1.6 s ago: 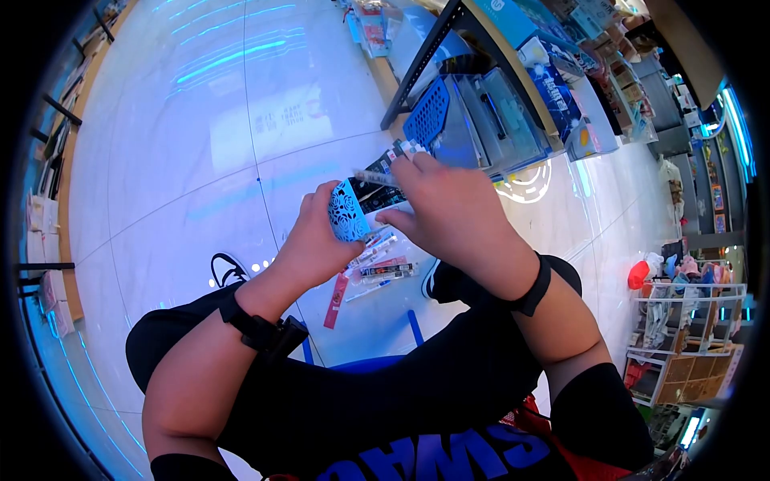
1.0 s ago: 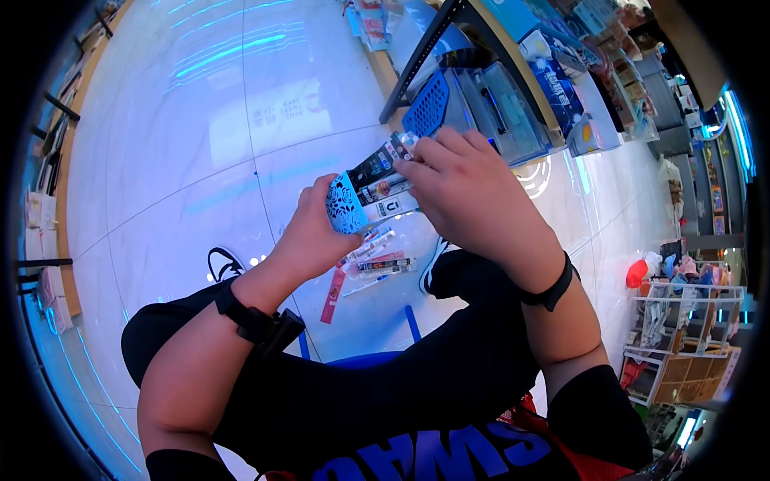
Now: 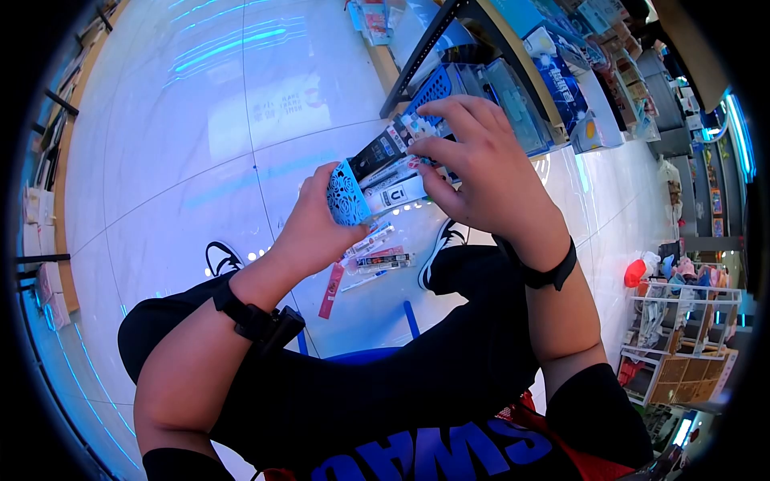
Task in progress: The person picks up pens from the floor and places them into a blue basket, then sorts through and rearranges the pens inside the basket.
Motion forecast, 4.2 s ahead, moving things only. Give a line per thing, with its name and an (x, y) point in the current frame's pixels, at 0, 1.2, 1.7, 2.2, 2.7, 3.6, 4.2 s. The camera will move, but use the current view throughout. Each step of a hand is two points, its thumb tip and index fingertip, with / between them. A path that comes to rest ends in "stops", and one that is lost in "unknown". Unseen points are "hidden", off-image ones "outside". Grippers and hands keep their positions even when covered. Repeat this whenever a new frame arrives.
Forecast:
light blue rose-pattern basket: (346, 195) (343, 189) (346, 192) (345, 192) (346, 192) (303, 156) hidden
left hand: (358, 224)/(339, 168) (364, 218)/(333, 154) (365, 220)/(337, 154) (366, 220)/(334, 156) (363, 220)/(335, 157) (308, 156)/(274, 109) unknown
right hand: (431, 163)/(424, 147) (417, 149)/(441, 97) (404, 161)/(433, 104) (408, 149)/(432, 97) (408, 156)/(413, 99) (365, 229)/(370, 225) (384, 257)/(385, 254)

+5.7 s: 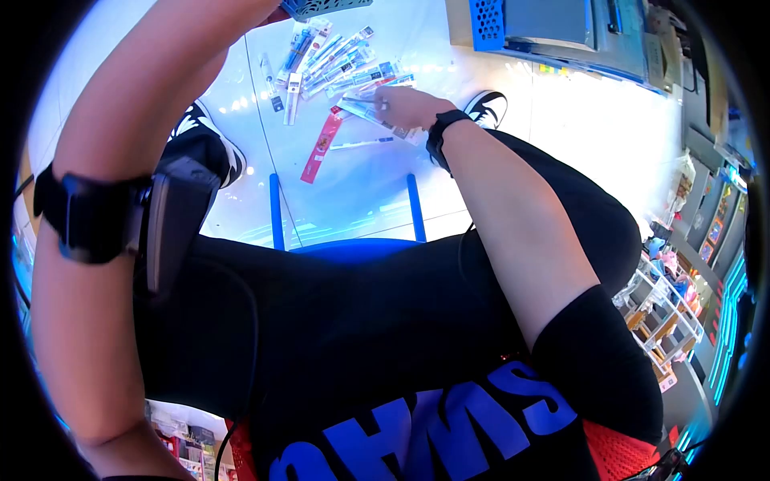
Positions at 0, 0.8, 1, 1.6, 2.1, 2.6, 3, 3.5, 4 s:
light blue rose-pattern basket: (325, 6) (357, 56) (378, 75) (390, 85) (412, 106) (412, 103) (401, 87) (393, 78) (391, 75)
black and orange refill pack: hidden (660, 110) (634, 90) (569, 11) (514, 37) hidden hidden hidden hidden
wide clear pen pack: (375, 117) (588, 147) (603, 147) (550, 93) (496, 90) (505, 65) (512, 45) (505, 26) (484, 16)
left hand: outside (339, 92)/(364, 12) (363, 116)/(394, 34) (380, 133)/(400, 38) (430, 179)/(405, 79) (443, 179)/(411, 46) (426, 156)/(391, 41) (425, 145)/(377, 34) (418, 140)/(373, 24)
right hand: (380, 112)/(380, 103) (593, 122)/(559, 100) (598, 157)/(558, 86) (536, 64)/(516, 37) (505, 51)/(492, 35) (537, 53)/outside unknown

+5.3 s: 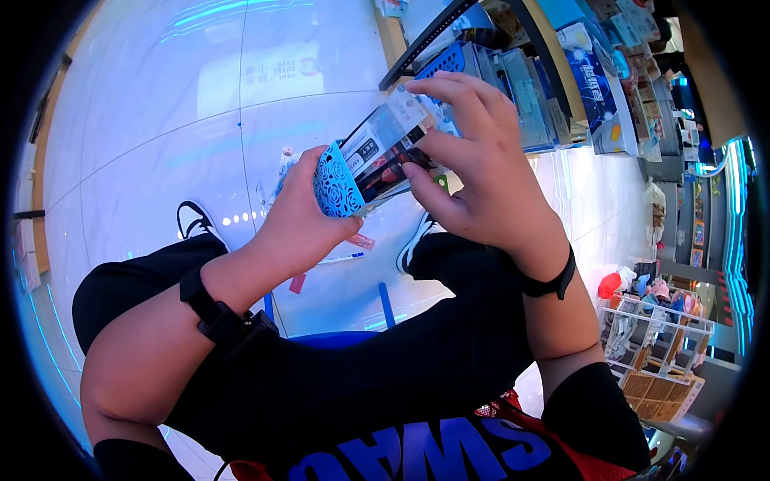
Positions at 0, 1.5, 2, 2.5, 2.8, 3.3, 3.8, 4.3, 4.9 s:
light blue rose-pattern basket: (337, 184) (352, 108) (419, 105) (427, 106) (410, 115) (412, 113) (434, 100) (443, 100) (421, 107)
black and orange refill pack: (395, 165) hidden hidden (425, 38) (398, 55) (399, 53) (415, 25) (416, 12) (380, 39)
wide clear pen pack: (379, 135) hidden hidden (459, 50) (444, 49) (437, 47) (447, 27) (446, 11) hidden
rubber-banded bundle of pen refills: (287, 176) (287, 176) (287, 176) (287, 176) (287, 171) (275, 171) (266, 120) outside (562, 0)
left hand: (351, 218)/(329, 150) (378, 155)/(312, 65) (337, 63)/(355, 46) (280, 177)/(276, 169) (283, 189)/(274, 174) (277, 191)/(266, 183) (263, 129)/(254, 127) unknown
right hand: (419, 166)/(433, 161) (382, 143)/(385, 81) (419, 102)/(432, 56) (418, 114)/(438, 65) (396, 126)/(427, 74) (404, 122)/(433, 73) (446, 96)/(469, 61) (448, 108)/(467, 72) (412, 138)/(431, 81)

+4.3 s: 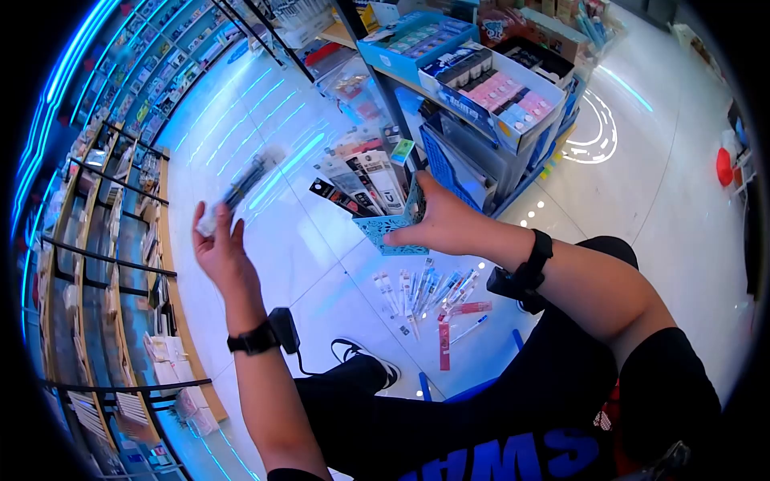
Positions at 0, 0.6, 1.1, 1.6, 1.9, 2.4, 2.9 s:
light blue rose-pattern basket: (395, 225) (386, 240) (387, 250) (385, 253) (385, 256) (384, 260) (384, 263)
black and orange refill pack: (339, 198) (336, 231) (334, 260) (326, 255) (328, 258) (314, 266) (315, 274)
rubber-banded bundle of pen refills: (241, 188) (309, 234) (331, 237) (324, 237) (323, 239) (340, 241) (353, 245)
left hand: (218, 204)/(203, 198) (288, 244)/(247, 214) (323, 243)/(285, 205) (309, 242)/(267, 220) (307, 242)/(266, 218) (340, 247)/(303, 221) (349, 248)/(326, 227)
right hand: (389, 237)/(404, 185) (383, 266)/(389, 212) (384, 278)/(387, 223) (383, 275)/(390, 222) (382, 279)/(388, 223) (384, 286)/(386, 230) (383, 291)/(377, 236)

